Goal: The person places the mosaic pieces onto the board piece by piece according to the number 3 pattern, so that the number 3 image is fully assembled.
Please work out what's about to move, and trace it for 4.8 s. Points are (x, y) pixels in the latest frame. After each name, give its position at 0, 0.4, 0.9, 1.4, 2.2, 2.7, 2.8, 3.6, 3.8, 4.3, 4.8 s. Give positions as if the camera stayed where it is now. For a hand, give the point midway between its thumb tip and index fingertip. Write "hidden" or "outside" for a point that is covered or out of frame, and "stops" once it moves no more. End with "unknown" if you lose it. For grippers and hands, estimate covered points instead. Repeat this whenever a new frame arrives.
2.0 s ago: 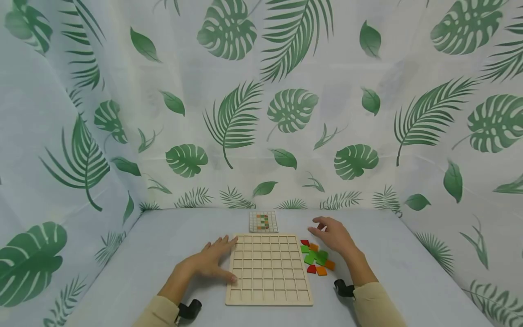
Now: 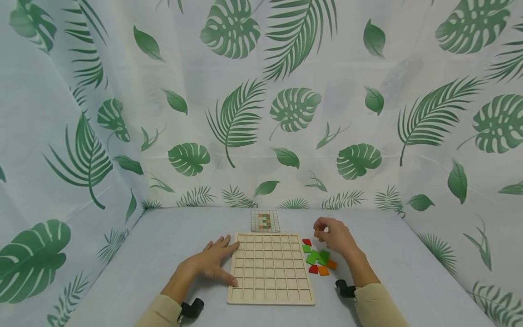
orange square tile: (316, 233) (310, 226) (293, 228) (277, 232) (262, 238) (260, 241) (261, 243) stops
right hand: (323, 232) (316, 226) (300, 229) (283, 233) (269, 237) (267, 241) (267, 242) stops

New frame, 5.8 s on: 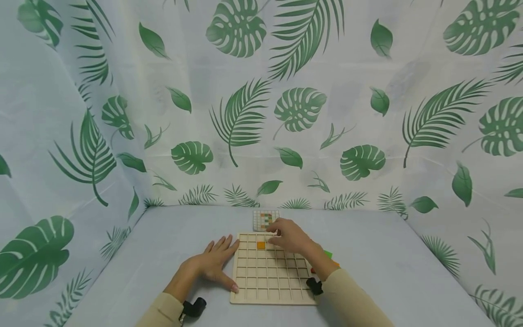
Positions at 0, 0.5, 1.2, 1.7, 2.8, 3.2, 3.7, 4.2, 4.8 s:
green square tile: hidden hidden (309, 250) (309, 250) (308, 248) (308, 248) (308, 246) (300, 233) (291, 235)
right hand: (276, 236) (294, 228) (310, 231) (314, 242) (316, 249) (316, 249) (317, 244) (308, 233) (297, 236)

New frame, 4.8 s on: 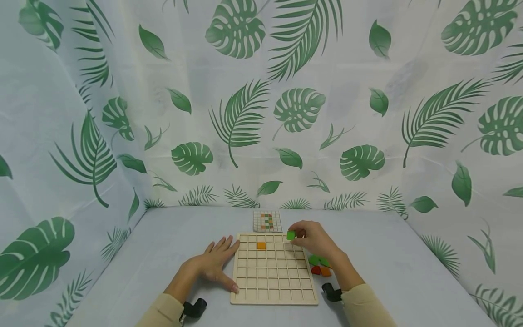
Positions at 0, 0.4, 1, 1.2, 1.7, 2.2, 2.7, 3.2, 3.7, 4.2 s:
green square tile: (291, 235) (284, 238) (275, 241) (274, 242) (271, 245) stops
right hand: (297, 236) (291, 239) (282, 240) (280, 242) (278, 245) stops

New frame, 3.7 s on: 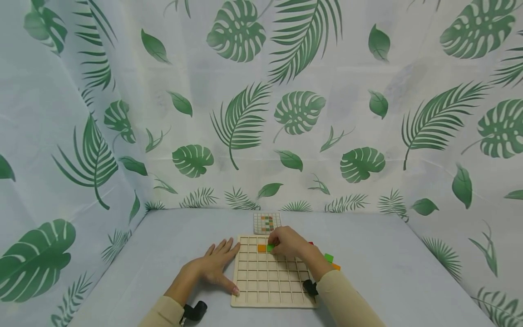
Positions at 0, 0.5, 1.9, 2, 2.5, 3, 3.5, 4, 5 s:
right hand: (278, 249) (278, 249) (299, 232) (300, 232) (309, 231) (313, 234) (315, 237) (316, 241) (317, 244)

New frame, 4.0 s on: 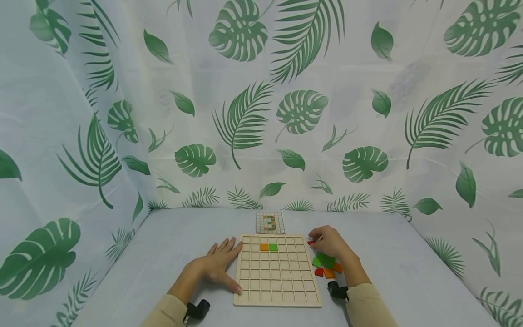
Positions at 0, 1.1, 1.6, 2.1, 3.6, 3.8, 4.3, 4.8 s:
red quarter-circle tile: (311, 243) (311, 243) (311, 238) (305, 236) (286, 243) (284, 245) stops
right hand: (318, 241) (319, 244) (319, 236) (313, 233) (293, 240) (291, 242) stops

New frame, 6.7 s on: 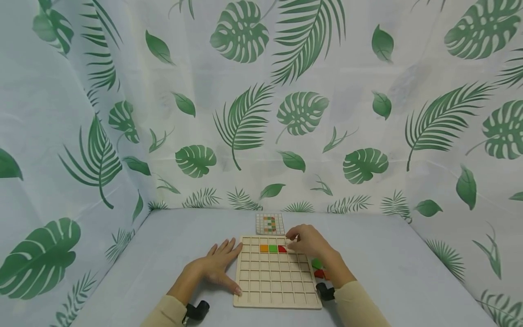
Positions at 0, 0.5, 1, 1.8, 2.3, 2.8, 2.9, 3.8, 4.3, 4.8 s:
right hand: (295, 242) (304, 238) (314, 239) (322, 246) (326, 252) (328, 256) (328, 256) (329, 258) (327, 256) (324, 253)

